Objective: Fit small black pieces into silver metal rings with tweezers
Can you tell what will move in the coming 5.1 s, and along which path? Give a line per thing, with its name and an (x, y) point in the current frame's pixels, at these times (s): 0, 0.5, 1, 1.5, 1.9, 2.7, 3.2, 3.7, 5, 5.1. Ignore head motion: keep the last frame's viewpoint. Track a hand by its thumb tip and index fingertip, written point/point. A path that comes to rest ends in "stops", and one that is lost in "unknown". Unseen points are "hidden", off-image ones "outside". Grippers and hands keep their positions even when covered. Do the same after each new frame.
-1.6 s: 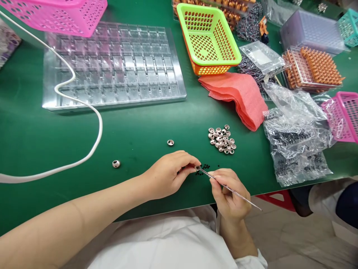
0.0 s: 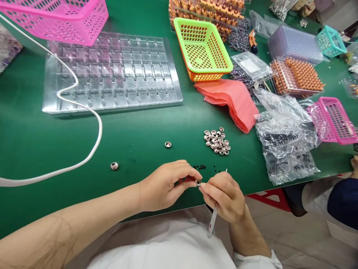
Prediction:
metal tweezers: (216, 207) (214, 213) (214, 219) (214, 220) (213, 216) (238, 213) (251, 196) (255, 193) (235, 179) (233, 177)
silver metal ring: (199, 182) (200, 189) (200, 192) (200, 192) (200, 191) (190, 173) (166, 175) (141, 178) stops
silver metal ring: hidden hidden hidden hidden hidden hidden hidden (206, 137) (186, 167) (193, 168)
left hand: (194, 181)/(201, 183) (195, 187)/(203, 190) (194, 190)/(203, 195) (194, 190)/(203, 194) (194, 189)/(202, 194) (187, 173)/(191, 175) (183, 143)/(184, 135) (205, 135)/(207, 133) (184, 168)/(186, 165) (190, 169)/(192, 168)
right hand: (204, 190)/(200, 187) (209, 201)/(197, 197) (211, 206)/(197, 201) (212, 208)/(197, 200) (208, 203)/(196, 199) (221, 187)/(222, 188) (238, 181)/(241, 178) (242, 181)/(238, 176) (221, 175)/(221, 171) (219, 174)/(219, 168)

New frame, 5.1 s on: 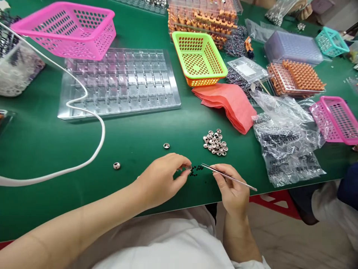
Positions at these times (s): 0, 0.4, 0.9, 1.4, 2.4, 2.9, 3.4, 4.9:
metal tweezers: (229, 177) (226, 178) (224, 178) (227, 187) (216, 190) (216, 191) hidden (209, 213)
silver metal ring: (189, 168) (187, 164) (186, 164) (189, 168) (188, 169) (188, 169) (191, 175) (193, 190)
left hand: (186, 169)/(189, 168) (185, 166)/(189, 165) (184, 166)/(188, 167) (187, 171)/(191, 170) (187, 172)/(191, 171) (188, 171)/(192, 171) (189, 175)/(194, 176) (190, 189)/(197, 192)
right hand: (215, 175)/(215, 169) (212, 175)/(212, 172) (211, 175)/(211, 172) (210, 180)/(213, 179) (201, 183)/(200, 180) (201, 184)/(201, 181) unknown

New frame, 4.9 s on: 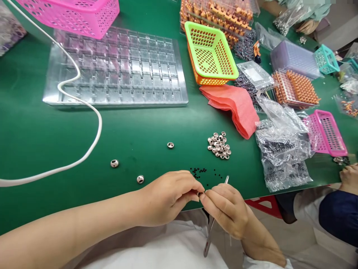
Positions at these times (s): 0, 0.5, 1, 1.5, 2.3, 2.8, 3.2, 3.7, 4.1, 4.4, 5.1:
metal tweezers: (214, 218) (210, 216) (232, 215) (235, 211) (241, 203) (254, 202) (249, 187) (233, 183) (234, 181) (233, 181) (231, 182)
silver metal ring: (200, 195) (199, 194) (201, 188) (199, 184) hidden hidden (133, 166) stops
silver metal ring: hidden hidden hidden hidden hidden (204, 149) (192, 165) stops
left hand: (197, 193)/(203, 197) (196, 192)/(203, 197) (198, 188)/(202, 189) (196, 183)/(199, 183) (206, 151)/(207, 149) (204, 151)/(206, 149) (195, 168)/(196, 163) (189, 167)/(191, 165) (189, 167)/(191, 166) stops
right hand: (212, 208)/(198, 203) (208, 207)/(196, 200) (212, 193)/(211, 194) (217, 190)/(218, 191) (225, 183)/(229, 184) (244, 191)/(236, 181) (253, 190)/(237, 175) (219, 179)/(222, 175) (220, 179)/(226, 173) (219, 178)/(224, 174) (218, 178)/(221, 177)

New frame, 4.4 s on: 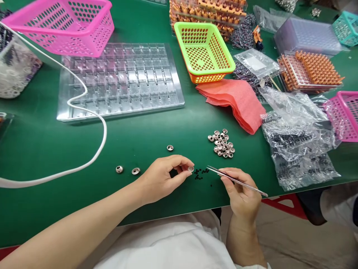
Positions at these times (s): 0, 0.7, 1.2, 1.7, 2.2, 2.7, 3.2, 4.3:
metal tweezers: (237, 181) (235, 182) (236, 183) (228, 193) (225, 193) (224, 196) (237, 211) (213, 218)
silver metal ring: (191, 169) (190, 168) (192, 169) (194, 173) (193, 173) (193, 172) (196, 181) (199, 195)
left hand: (189, 171)/(193, 170) (188, 170)/(194, 169) (188, 171)/(194, 170) (190, 174)/(196, 173) (190, 175)/(197, 173) (191, 174)/(196, 172) (193, 181)/(199, 181) (195, 195)/(202, 197)
right hand: (223, 178)/(227, 174) (221, 178)/(223, 177) (223, 179)/(225, 179) (212, 186)/(214, 187) (209, 186)/(209, 187) (208, 188)/(208, 187) (222, 194)/(213, 186) (213, 211)/(199, 201)

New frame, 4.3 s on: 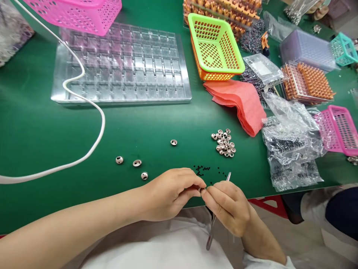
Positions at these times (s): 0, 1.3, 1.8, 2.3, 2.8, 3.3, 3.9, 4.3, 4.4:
metal tweezers: (216, 213) (213, 211) (225, 213) (219, 212) (215, 215) (213, 208) (248, 199) (255, 198) (255, 199)
silver metal ring: (202, 191) (200, 191) (202, 187) (202, 189) (201, 191) (201, 187) (172, 157) hidden hidden
left hand: (199, 190)/(205, 193) (197, 188)/(205, 193) (198, 186)/(204, 190) (199, 188)/(205, 191) (198, 191)/(204, 195) (197, 186)/(203, 190) (171, 161)/(173, 161) (183, 147)/(183, 141) (192, 143)/(191, 144)
right hand: (216, 207)/(201, 196) (210, 204)/(198, 199) (208, 194)/(202, 192) (211, 200)/(202, 194) (213, 207)/(198, 198) (206, 196)/(198, 195) (231, 182)/(235, 183) (236, 179)/(243, 179) (237, 179)/(243, 181)

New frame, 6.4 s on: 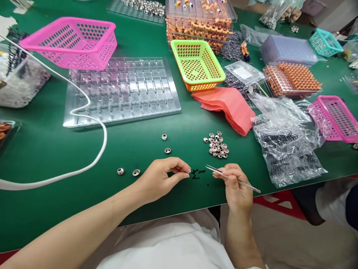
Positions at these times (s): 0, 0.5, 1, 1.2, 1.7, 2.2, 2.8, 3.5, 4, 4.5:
metal tweezers: (233, 179) (227, 183) (226, 186) (225, 186) (226, 186) (227, 187) (221, 193) (220, 194) (219, 197) hidden
silver metal ring: (188, 173) (187, 170) (187, 170) (187, 170) (187, 170) (188, 170) (191, 176) (191, 176) (191, 176) (194, 183)
left hand: (188, 173)/(188, 175) (187, 171)/(188, 169) (187, 171)/(189, 167) (187, 171)/(189, 167) (187, 172)/(189, 167) (187, 173)/(190, 167) (188, 176)/(195, 172) (188, 177)/(195, 172) (188, 177)/(194, 172) (192, 185)/(197, 182)
right hand: (230, 176)/(223, 175) (215, 182)/(216, 178) (214, 184)/(214, 181) (213, 185)/(213, 182) (214, 184)/(214, 181) (215, 184)/(215, 182) (208, 188)/(208, 187) (206, 189)/(204, 187) (206, 190)/(204, 188) unknown

